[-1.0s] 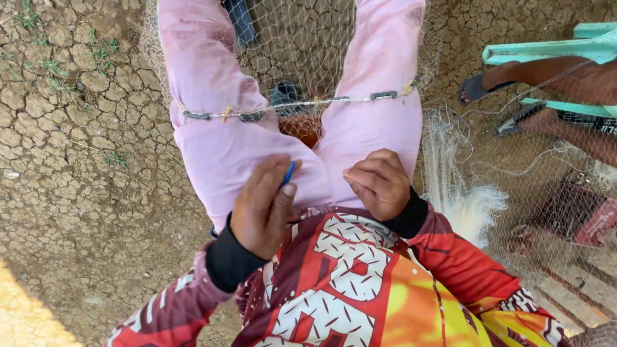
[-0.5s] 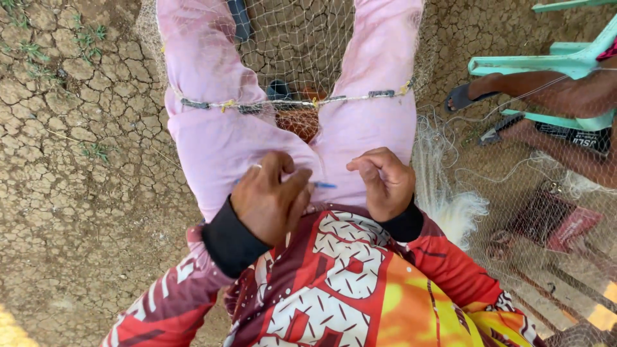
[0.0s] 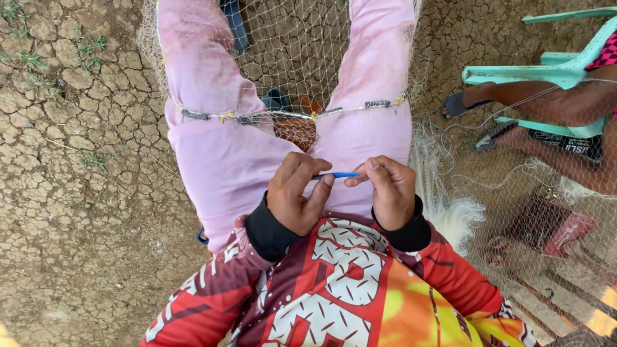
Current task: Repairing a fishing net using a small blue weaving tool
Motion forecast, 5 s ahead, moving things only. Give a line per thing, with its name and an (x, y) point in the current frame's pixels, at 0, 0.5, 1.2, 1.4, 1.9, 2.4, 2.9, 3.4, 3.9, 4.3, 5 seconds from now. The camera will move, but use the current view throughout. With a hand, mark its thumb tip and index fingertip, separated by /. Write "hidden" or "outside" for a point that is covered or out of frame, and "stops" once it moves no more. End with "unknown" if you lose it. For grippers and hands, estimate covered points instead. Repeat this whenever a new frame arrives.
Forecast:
small blue netting needle: (330, 175) (283, 191) (326, 267) (325, 268) (325, 268) (337, 272) (323, 154) (301, 145) (333, 160) (321, 225) (337, 164)
left hand: (333, 178)/(335, 165) (287, 208)/(295, 193) (308, 260)/(321, 259) (308, 262)/(320, 259) (304, 262)/(314, 255) (327, 267)/(333, 256) (320, 169)/(334, 153) (303, 152)/(314, 139) (325, 157)/(314, 145) (316, 209)/(309, 207) (329, 165)/(327, 163)
right hand: (369, 161)/(353, 176) (346, 167)/(341, 167) (346, 209)/(341, 207) (345, 210)/(343, 209) (341, 214)/(344, 206) (347, 200)/(355, 186) (360, 147)/(358, 147) (355, 144)/(355, 145) (359, 159)/(359, 159) (357, 168)/(353, 171) (354, 169)/(352, 174)

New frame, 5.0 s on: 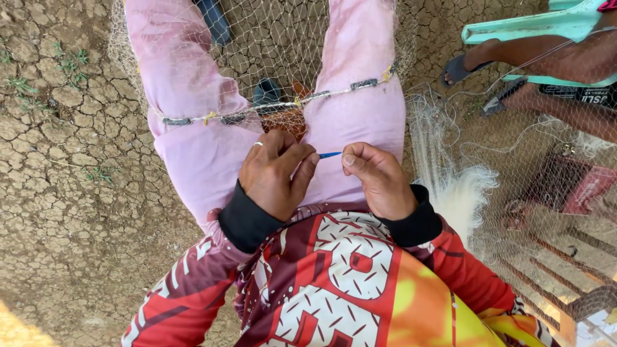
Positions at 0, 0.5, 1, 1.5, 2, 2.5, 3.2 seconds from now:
small blue netting needle: (324, 155) (325, 150) (327, 153) (224, 191) (274, 214) (313, 262) (201, 113)
left hand: (316, 157)/(314, 155) (317, 152)/(315, 149) (325, 161)/(329, 144) (241, 196)/(258, 184) (266, 225)/(276, 207) (293, 267)/(302, 258) (202, 112)/(204, 108)
right hand: (344, 158)/(344, 163) (347, 157)/(346, 161) (340, 161)/(339, 162) (339, 148)/(341, 149) (334, 158)/(338, 155) (328, 168)/(337, 160) (307, 149)/(318, 148)

